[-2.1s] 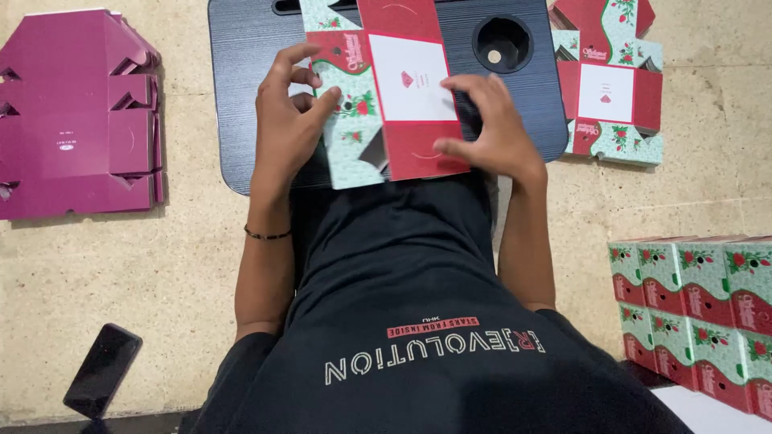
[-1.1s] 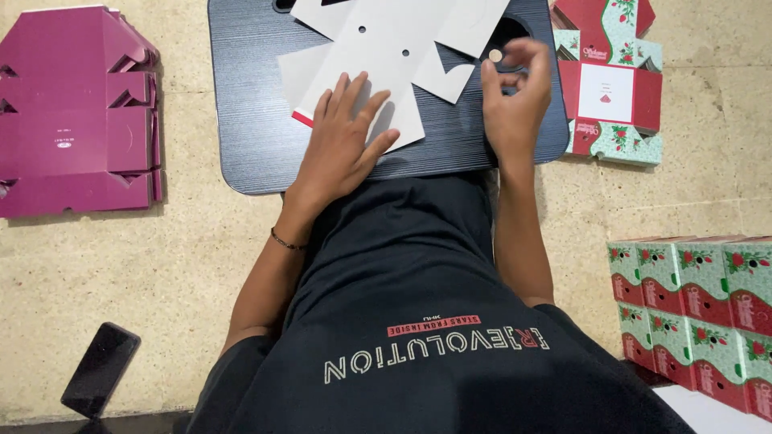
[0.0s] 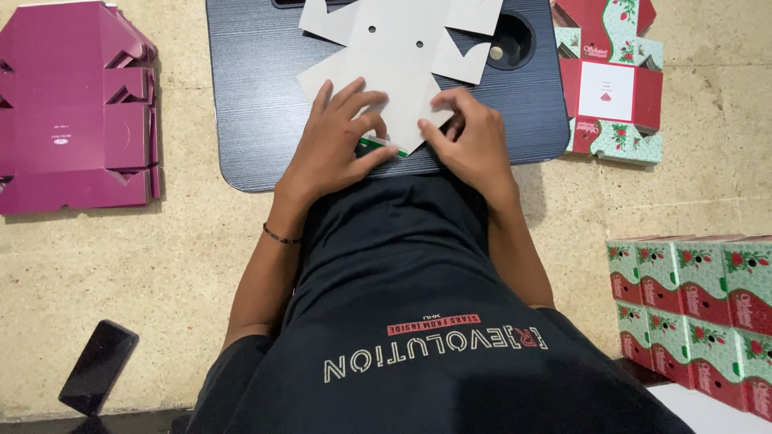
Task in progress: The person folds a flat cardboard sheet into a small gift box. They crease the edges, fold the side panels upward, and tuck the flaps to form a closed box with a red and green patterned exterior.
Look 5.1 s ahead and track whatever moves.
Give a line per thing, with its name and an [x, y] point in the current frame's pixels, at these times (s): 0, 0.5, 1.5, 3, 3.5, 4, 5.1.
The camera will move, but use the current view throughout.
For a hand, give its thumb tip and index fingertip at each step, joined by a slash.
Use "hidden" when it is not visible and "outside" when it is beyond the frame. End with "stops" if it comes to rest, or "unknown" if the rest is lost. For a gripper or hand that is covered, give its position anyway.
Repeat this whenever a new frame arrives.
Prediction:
left hand: [395, 151]/[381, 143] [389, 153]/[383, 156] [392, 137]/[387, 132] [381, 160]/[393, 143] [379, 163]/[391, 142] [379, 157]/[394, 143] [379, 157]/[393, 144]
right hand: [422, 123]/[433, 107] [427, 121]/[422, 86] [415, 100]/[429, 79] [387, 165]/[405, 108] [387, 170]/[406, 112] [397, 133]/[419, 86] [405, 123]/[427, 71]

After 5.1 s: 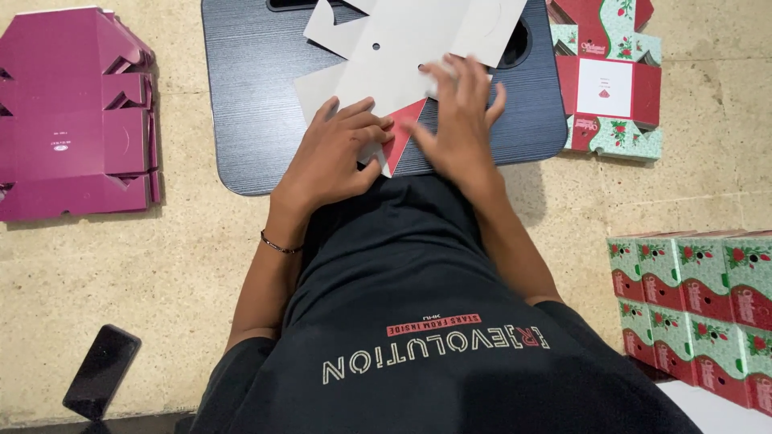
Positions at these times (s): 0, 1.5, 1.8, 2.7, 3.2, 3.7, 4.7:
red and green cardboard box blank: [404, 54] [404, 55] [405, 53] [430, 57] [429, 64] stops
left hand: [376, 159]/[390, 146] [377, 159]/[391, 146] [410, 166]/[388, 144] [373, 151]/[372, 156] [371, 152]/[397, 119] stops
right hand: [402, 124]/[423, 72] [416, 104]/[439, 66] [393, 163]/[415, 108] [410, 130]/[405, 102] [403, 127]/[411, 121] [400, 130]/[407, 103] [413, 117]/[427, 90]

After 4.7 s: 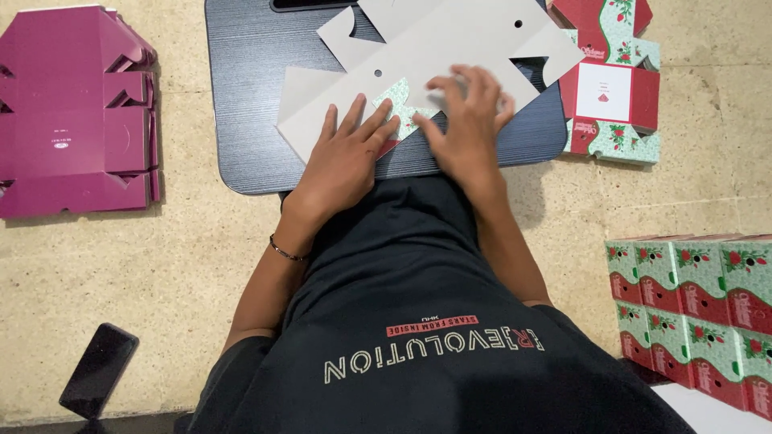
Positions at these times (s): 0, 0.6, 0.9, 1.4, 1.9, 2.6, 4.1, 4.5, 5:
red and green cardboard box blank: [428, 65] [427, 65] [428, 64] [428, 64] [427, 64] [428, 64] [428, 65] [421, 78] [393, 63]
left hand: [368, 156]/[395, 116] [366, 157]/[395, 117] [367, 157]/[395, 118] [368, 157]/[397, 117] [372, 154]/[395, 117] [370, 154]/[396, 118] [394, 152]/[390, 126] [353, 161]/[362, 154] [413, 182]/[422, 132]
right hand: [414, 118]/[428, 92] [401, 127]/[410, 99] [427, 108]/[434, 85] [408, 121]/[412, 94] [401, 124]/[411, 98] [419, 111]/[432, 83] [419, 129]/[448, 88] [489, 103]/[514, 70] [447, 85]/[488, 24]

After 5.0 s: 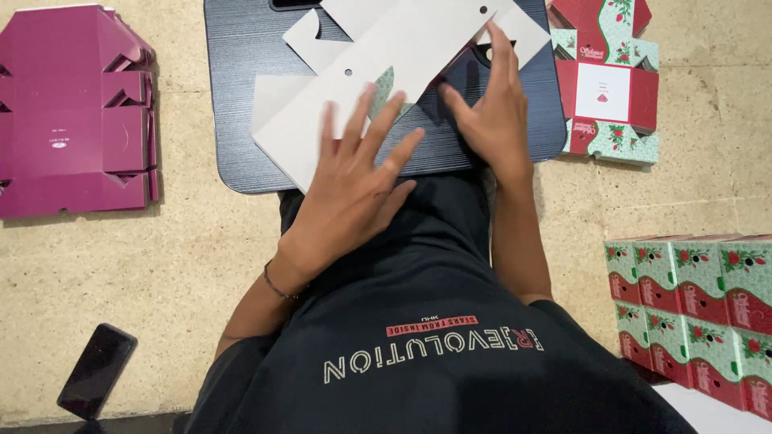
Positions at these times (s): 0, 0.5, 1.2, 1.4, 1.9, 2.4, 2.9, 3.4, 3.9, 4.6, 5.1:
red and green cardboard box blank: [392, 63] [384, 82] stops
left hand: [413, 182]/[421, 132] [397, 150]/[411, 105] [401, 152]/[397, 109] stops
right hand: [446, 85]/[488, 24] [465, 76]/[459, 57] [455, 94]/[482, 64] [424, 111]/[460, 71] [454, 96]/[476, 66] [463, 93]/[487, 63] [454, 98]/[477, 64] [427, 106]/[448, 72] [401, 129]/[424, 82] [440, 101]/[466, 68] [412, 116]/[435, 81]

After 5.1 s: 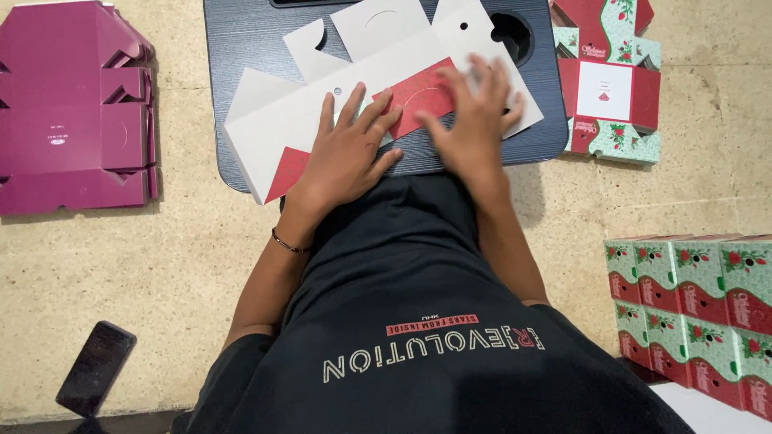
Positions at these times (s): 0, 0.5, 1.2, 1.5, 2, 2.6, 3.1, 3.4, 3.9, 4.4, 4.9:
red and green cardboard box blank: [381, 80] [381, 79] [380, 79] [382, 79] [362, 81] [349, 81] [345, 83] [341, 95] [333, 98] [310, 103] [308, 101]
left hand: [401, 152]/[398, 109] [401, 152]/[399, 108] [400, 151]/[398, 108] [398, 149]/[397, 109] [370, 137]/[375, 119] [365, 129]/[362, 125] [381, 128]/[376, 117] [382, 123]/[370, 126] [387, 127]/[377, 123] [408, 149]/[414, 104] [404, 147]/[412, 104]
right hand: [413, 114]/[437, 79] [403, 126]/[421, 84] [461, 95]/[486, 64] [554, 65]/[544, 98] [558, 79]/[552, 112] [563, 80]/[553, 114] [479, 87]/[486, 70] [445, 93]/[467, 73] [455, 92]/[470, 60] [429, 108]/[443, 72] [504, 79]/[509, 93]

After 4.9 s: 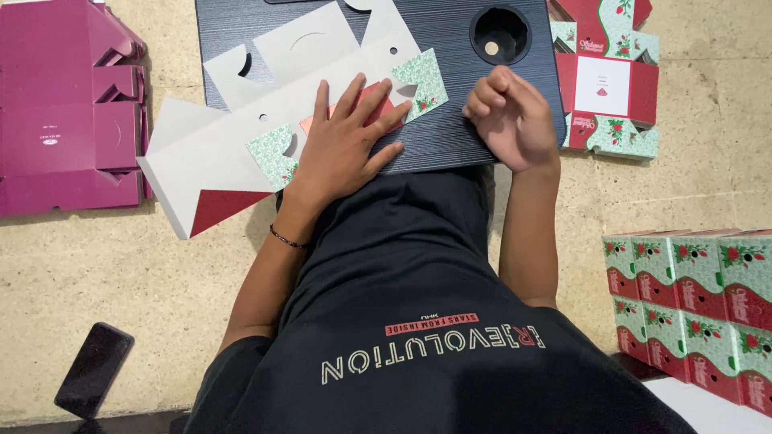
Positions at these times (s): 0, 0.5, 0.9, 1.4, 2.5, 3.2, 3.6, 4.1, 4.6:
left hand: [401, 145]/[410, 102] [401, 146]/[410, 103] [402, 146]/[409, 103] [402, 147]/[409, 104] [402, 147]/[406, 102] [403, 147]/[398, 91] unknown
right hand: [502, 77]/[506, 91] [514, 68]/[506, 96] [519, 70]/[515, 104] [451, 89]/[471, 96] [409, 114]/[438, 101] [427, 97]/[433, 74] [402, 111]/[434, 63] stops

